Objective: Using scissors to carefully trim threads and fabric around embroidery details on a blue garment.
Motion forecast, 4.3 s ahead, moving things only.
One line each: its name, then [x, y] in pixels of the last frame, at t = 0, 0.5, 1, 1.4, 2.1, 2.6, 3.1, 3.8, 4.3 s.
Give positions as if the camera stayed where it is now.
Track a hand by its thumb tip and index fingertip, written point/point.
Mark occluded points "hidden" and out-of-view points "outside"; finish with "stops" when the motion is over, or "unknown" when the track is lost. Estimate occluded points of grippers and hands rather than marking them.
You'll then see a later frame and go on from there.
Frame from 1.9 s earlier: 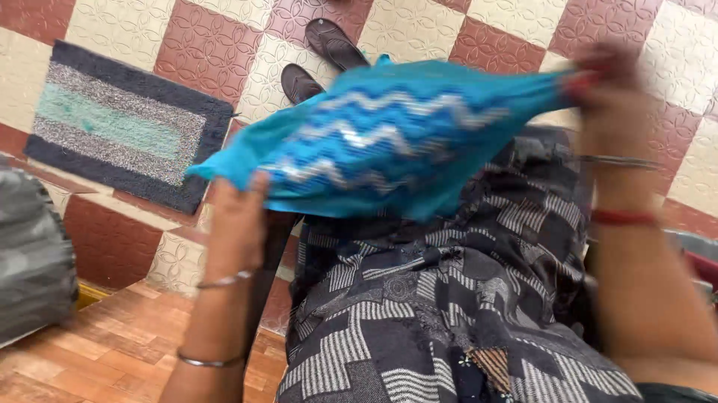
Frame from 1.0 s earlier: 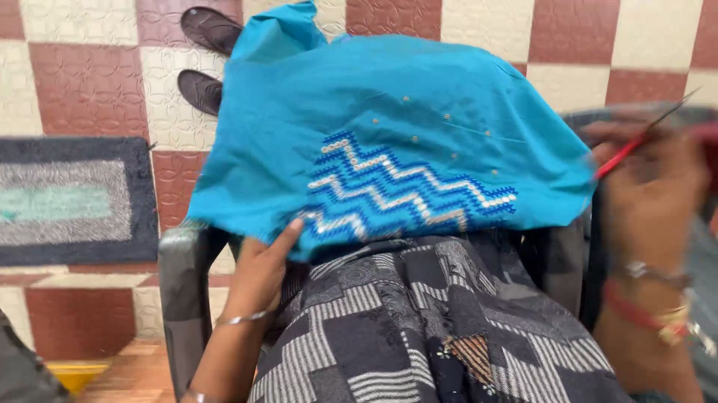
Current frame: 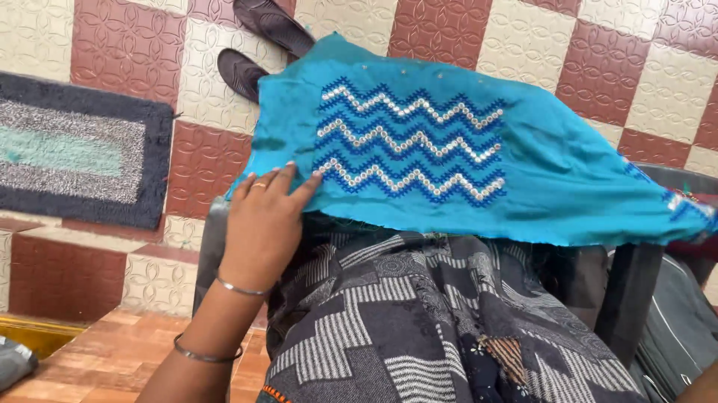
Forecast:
blue embroidered garment: [449, 151] [435, 142] [443, 137] [433, 127] [397, 113] stops
small red-handled scissors: [594, 194] [512, 138] [487, 206] [456, 210] [506, 168] [467, 178] [449, 169] [473, 158] [448, 172]
left hand: [293, 200]/[317, 174] [311, 191]/[320, 183] [301, 126]/[256, 94] [220, 81]/[205, 83] [394, 168]/[400, 153] [388, 165]/[393, 156] [393, 158]/[395, 155] [128, 122]/[109, 113] [376, 197]/[389, 186]
right hand: [679, 211]/[677, 203] [510, 155]/[515, 117] [485, 225]/[474, 187] [472, 224]/[451, 194] [492, 185]/[523, 167] [473, 186]/[493, 178] [459, 178]/[472, 172] [468, 170]/[493, 164] [453, 183]/[473, 178]

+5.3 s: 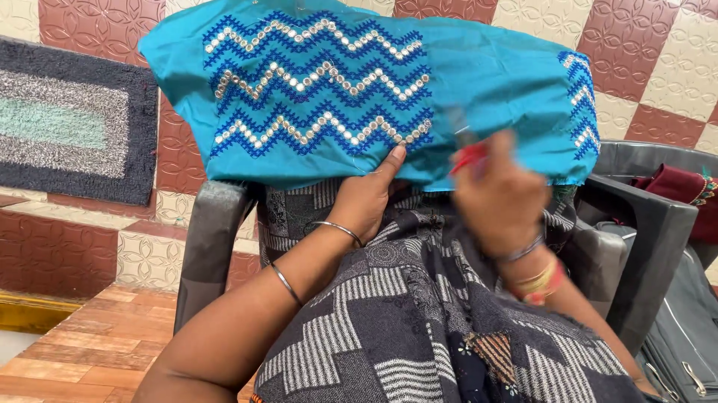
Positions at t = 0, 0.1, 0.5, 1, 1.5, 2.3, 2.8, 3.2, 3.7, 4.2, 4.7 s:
small red-handled scissors: [466, 146] [502, 135] [435, 168] [459, 160] [442, 159] [443, 166] [457, 151] [451, 154] [457, 148] stops
left hand: [398, 151]/[410, 148] [399, 152]/[408, 147] [399, 154]/[407, 152] [401, 156]/[408, 152] [401, 157]/[405, 150] [398, 155]/[401, 144] [406, 163]/[406, 158] [405, 164]/[404, 157] [409, 167]/[408, 167] [408, 165]/[407, 159] [407, 166]/[406, 159]
right hand: [463, 156]/[487, 154] [480, 147]/[511, 145] [428, 184]/[455, 167] [450, 172]/[474, 159] [439, 172]/[460, 158] [435, 180]/[456, 163] [469, 164]/[482, 152] [473, 163]/[483, 156] [476, 148]/[489, 151] [478, 146]/[490, 153] [477, 142]/[492, 153]

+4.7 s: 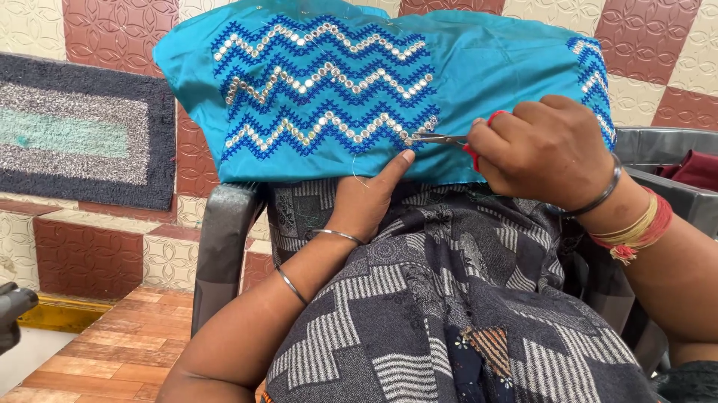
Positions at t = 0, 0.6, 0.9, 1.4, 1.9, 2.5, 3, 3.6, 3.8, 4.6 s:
small red-handled scissors: [462, 140] [460, 142] [454, 139] [456, 143] [447, 163] [452, 163] [463, 143] [453, 122] [451, 121] [460, 130]
left hand: [408, 159]/[407, 152] [407, 159]/[406, 149] [408, 159]/[408, 153] [407, 159]/[407, 155] [408, 154]/[411, 152] [417, 151]/[421, 158] [413, 154]/[412, 145] [411, 162]/[412, 154] stops
right hand: [477, 132]/[492, 142] [476, 139]/[488, 143] [473, 142]/[483, 141] [475, 136]/[486, 144] [451, 175]/[473, 172] [452, 174]/[472, 170] [479, 151]/[493, 147] [480, 113]/[475, 108] [481, 107]/[474, 108] [482, 120]/[485, 120]

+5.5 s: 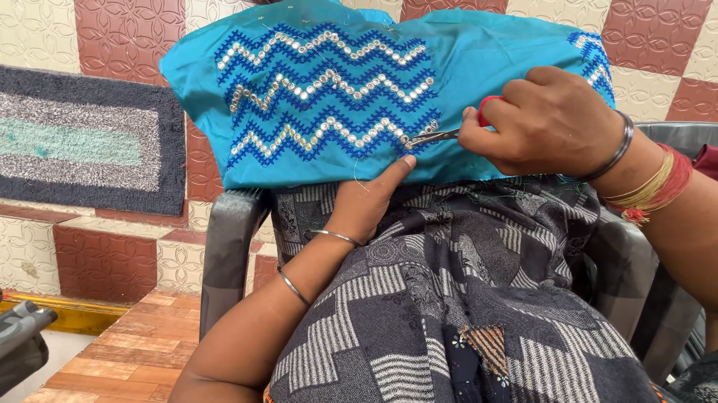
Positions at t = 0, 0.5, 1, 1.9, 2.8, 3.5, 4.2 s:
small red-handled scissors: [457, 133] [455, 134] [451, 132] [451, 128] [459, 168] [453, 172] [468, 158]
right hand: [482, 115]/[483, 120] [479, 121]/[480, 123] [475, 123]/[472, 118] [480, 106]/[478, 112] [466, 180]/[484, 171] [456, 186]/[473, 180] [470, 168]/[487, 164]

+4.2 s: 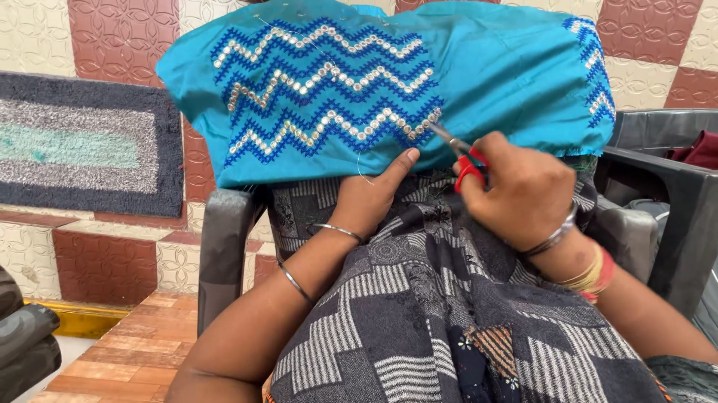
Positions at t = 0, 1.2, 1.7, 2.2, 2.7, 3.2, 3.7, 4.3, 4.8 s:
blue embroidered garment: [393, 87] [392, 83] [373, 108] [324, 140] [300, 169] [326, 178] [331, 179] [332, 170] [339, 171]
small red-handled scissors: [462, 152] [456, 159] [483, 164] [461, 153] [434, 163] [448, 184] [461, 195] [473, 182] [457, 201]
left hand: [412, 158]/[413, 152] [411, 158]/[412, 157] [368, 177]/[370, 153] [364, 183]/[360, 164] [360, 228]/[350, 197] [372, 257]/[371, 232] [376, 272]/[378, 246] [365, 258]/[368, 227] [376, 265]/[381, 235]
right hand: [464, 163]/[481, 158] [462, 167]/[483, 167] [505, 166]/[461, 129] [476, 157]/[435, 125] [475, 157]/[406, 142] [487, 165]/[415, 165] [506, 174]/[438, 183] [529, 168]/[451, 171] [505, 156]/[438, 186]

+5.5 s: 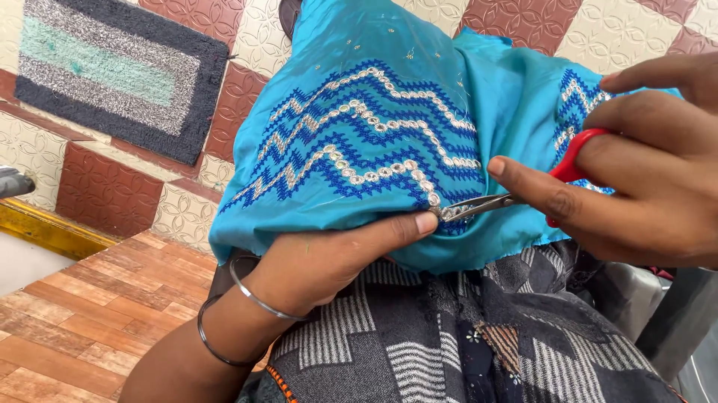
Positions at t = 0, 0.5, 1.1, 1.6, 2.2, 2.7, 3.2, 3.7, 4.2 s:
blue embroidered garment: [409, 140] [410, 139] [413, 134] [409, 152] [409, 145] [376, 60] [508, 69] [516, 76] [538, 73]
small red-handled scissors: [525, 194] [526, 197] [513, 197] [522, 200] [542, 190] [590, 86] [641, 80] [626, 172] [588, 173]
left hand: [424, 227]/[432, 195] [422, 222]/[429, 195] [421, 223]/[420, 202] [435, 249]/[434, 208] [429, 239]/[432, 205] [379, 62]/[389, 51] [519, 151]/[508, 160] [512, 150]/[513, 147] [518, 159]/[523, 142]
right hand: [562, 205]/[493, 177] [567, 204]/[499, 173] [549, 212]/[492, 171] [567, 162]/[497, 180] [579, 189]/[515, 155] [507, 131]/[545, 44] [556, 116]/[610, 61] [586, 163]/[640, 128] [583, 190]/[602, 139]

